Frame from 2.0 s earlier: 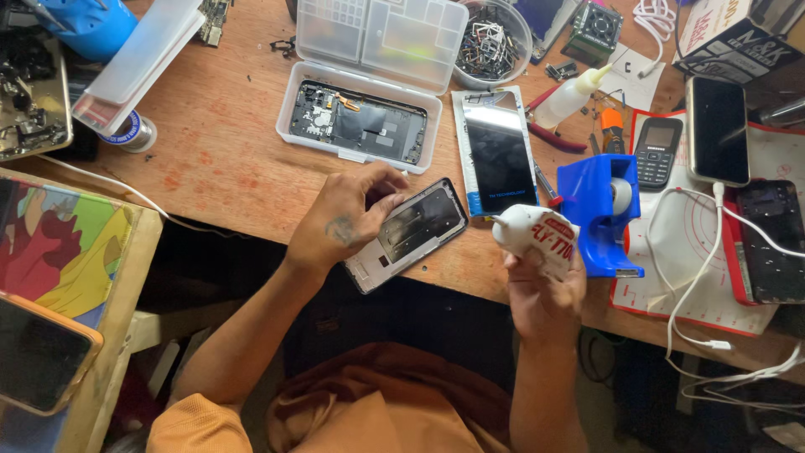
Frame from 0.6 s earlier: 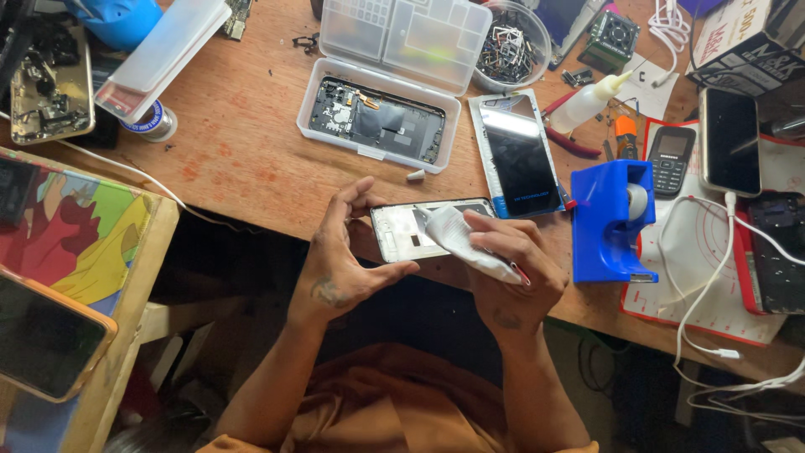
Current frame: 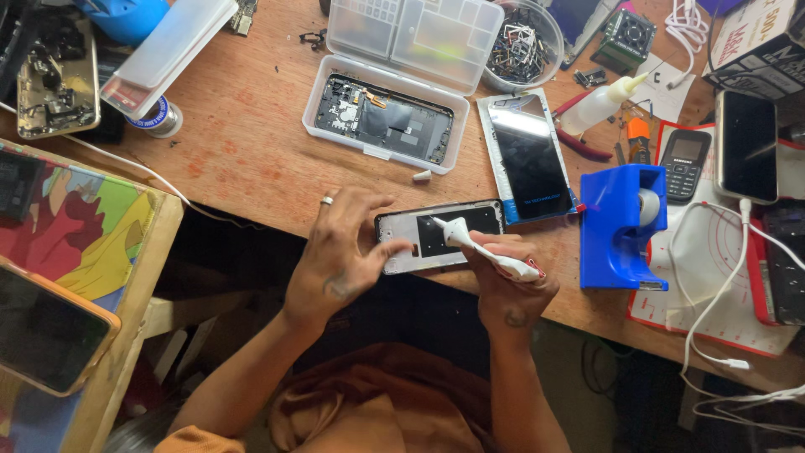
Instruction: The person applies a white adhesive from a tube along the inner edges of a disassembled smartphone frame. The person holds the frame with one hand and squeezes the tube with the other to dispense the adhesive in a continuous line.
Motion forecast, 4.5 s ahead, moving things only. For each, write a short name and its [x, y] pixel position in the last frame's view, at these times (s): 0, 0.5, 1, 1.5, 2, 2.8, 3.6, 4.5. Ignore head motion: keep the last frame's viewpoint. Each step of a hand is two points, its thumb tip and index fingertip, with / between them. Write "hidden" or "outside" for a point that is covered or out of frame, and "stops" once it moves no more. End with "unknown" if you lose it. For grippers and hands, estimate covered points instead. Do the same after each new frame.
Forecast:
white adhesive tube with red lettering: [485, 249] [492, 249] [494, 248] [494, 245] [491, 244] [488, 242] [491, 240] [458, 227]
left hand: [412, 251]/[387, 199] [403, 208]/[393, 208] [402, 207]/[394, 208] [387, 188]/[376, 193] [395, 206]/[391, 210] [364, 199]/[376, 190] [374, 213]/[348, 177] [419, 284]/[375, 208]
right hand: [464, 249]/[482, 246] [471, 249]/[487, 246] [474, 247]/[488, 245] [472, 244]/[490, 244] [470, 244]/[486, 244] [469, 240]/[484, 238] [469, 238]/[485, 240] [443, 230]/[456, 219]

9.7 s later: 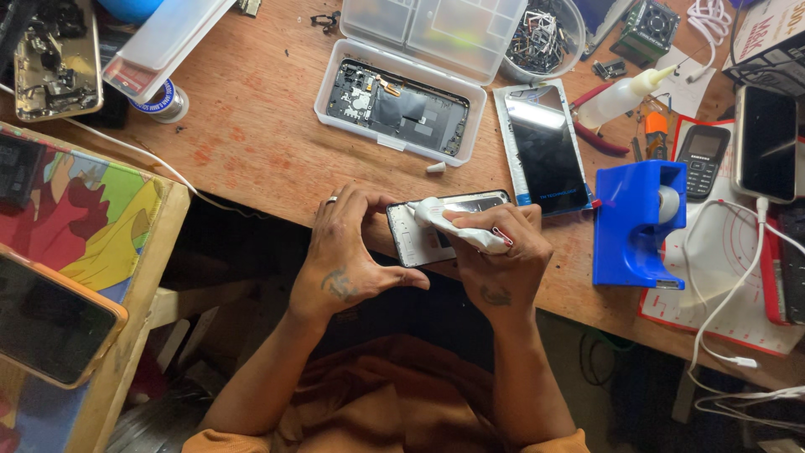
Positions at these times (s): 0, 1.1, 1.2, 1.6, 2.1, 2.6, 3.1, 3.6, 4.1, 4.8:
white adhesive tube with red lettering: [460, 225] [467, 225] [470, 225] [470, 225] [475, 224] [477, 224] [479, 224] [481, 224] [482, 225] [494, 222]
right hand: [445, 230]/[455, 222] [452, 227]/[465, 217] [454, 227]/[467, 215] [453, 226]/[468, 213] [456, 226]/[470, 210] [456, 224]/[473, 212] [461, 223]/[475, 212] [462, 224]/[478, 213] [463, 225]/[480, 217] [476, 222]/[492, 212]

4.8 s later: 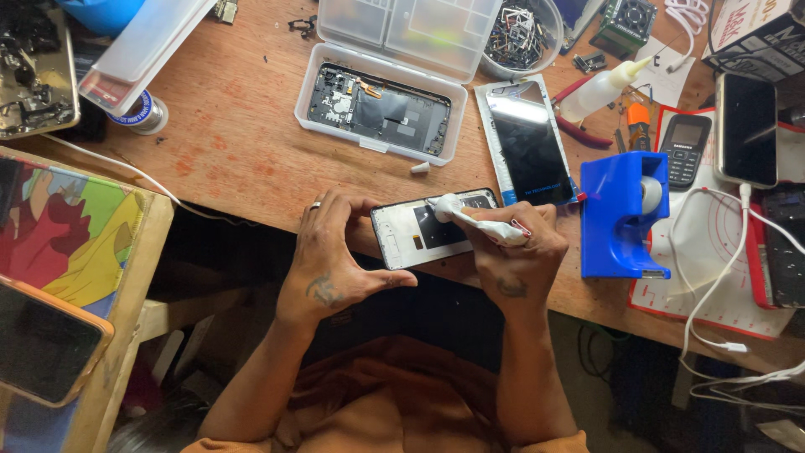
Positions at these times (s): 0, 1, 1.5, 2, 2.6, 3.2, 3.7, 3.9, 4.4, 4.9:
white adhesive tube with red lettering: [478, 220] [480, 220] [486, 221] [484, 221] [494, 221] [494, 220] [499, 219] [496, 220] [492, 220] [506, 219]
right hand: [460, 221]/[475, 210] [464, 221]/[478, 209] [468, 221]/[479, 210] [468, 222]/[479, 211] [473, 219]/[489, 211] [471, 219]/[487, 209] [477, 216]/[493, 208] [475, 217]/[489, 208] [471, 218]/[486, 210] [488, 215]/[498, 209]

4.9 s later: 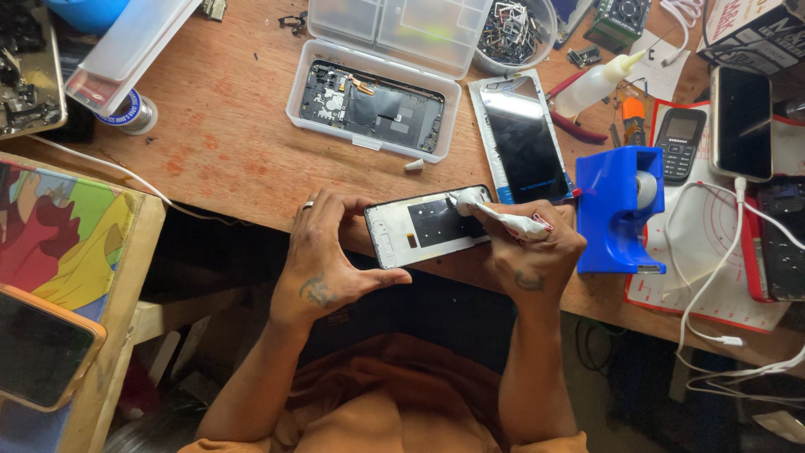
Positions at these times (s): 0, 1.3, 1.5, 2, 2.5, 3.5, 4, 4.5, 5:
white adhesive tube with red lettering: [499, 215] [501, 213] [510, 214] [502, 214] [503, 214] [582, 210] [591, 218] [534, 208] [642, 201]
left hand: [412, 282]/[363, 207] [412, 282]/[363, 208] [412, 282]/[363, 208] [411, 282]/[362, 208] [412, 283]/[363, 208] [410, 278]/[364, 206] [406, 271]/[366, 196] [405, 276]/[366, 202] [390, 265]/[356, 192]
right hand: [482, 211]/[492, 205] [480, 210]/[492, 205] [489, 211]/[505, 204] [480, 210]/[492, 204] [482, 211]/[495, 204] [560, 203]/[582, 208] [593, 223]/[605, 196] [548, 224]/[539, 201] [633, 196]/[663, 180]

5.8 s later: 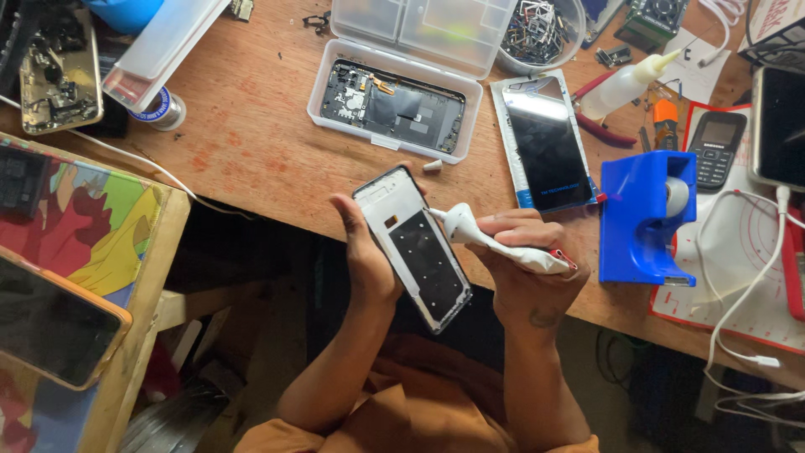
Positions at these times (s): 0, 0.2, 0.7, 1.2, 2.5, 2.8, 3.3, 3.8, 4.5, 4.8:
white and black smartphone frame: [413, 248] [422, 252] [423, 260] [420, 260] stops
white adhesive tube with red lettering: [503, 244] [485, 245] [456, 231] [451, 230] [475, 200] [458, 232] [450, 233] stops
left hand: [332, 204]/[403, 172] [347, 199]/[418, 172] [348, 191]/[431, 179] [356, 189]/[425, 178] [366, 200]/[420, 187] [364, 188]/[430, 184] stops
right hand: [467, 237]/[501, 239] [455, 239]/[486, 236] [434, 227]/[454, 223] [434, 228]/[451, 223] [478, 209]/[482, 204] [442, 231]/[465, 224] [430, 229]/[448, 228] [432, 226]/[448, 231] stops

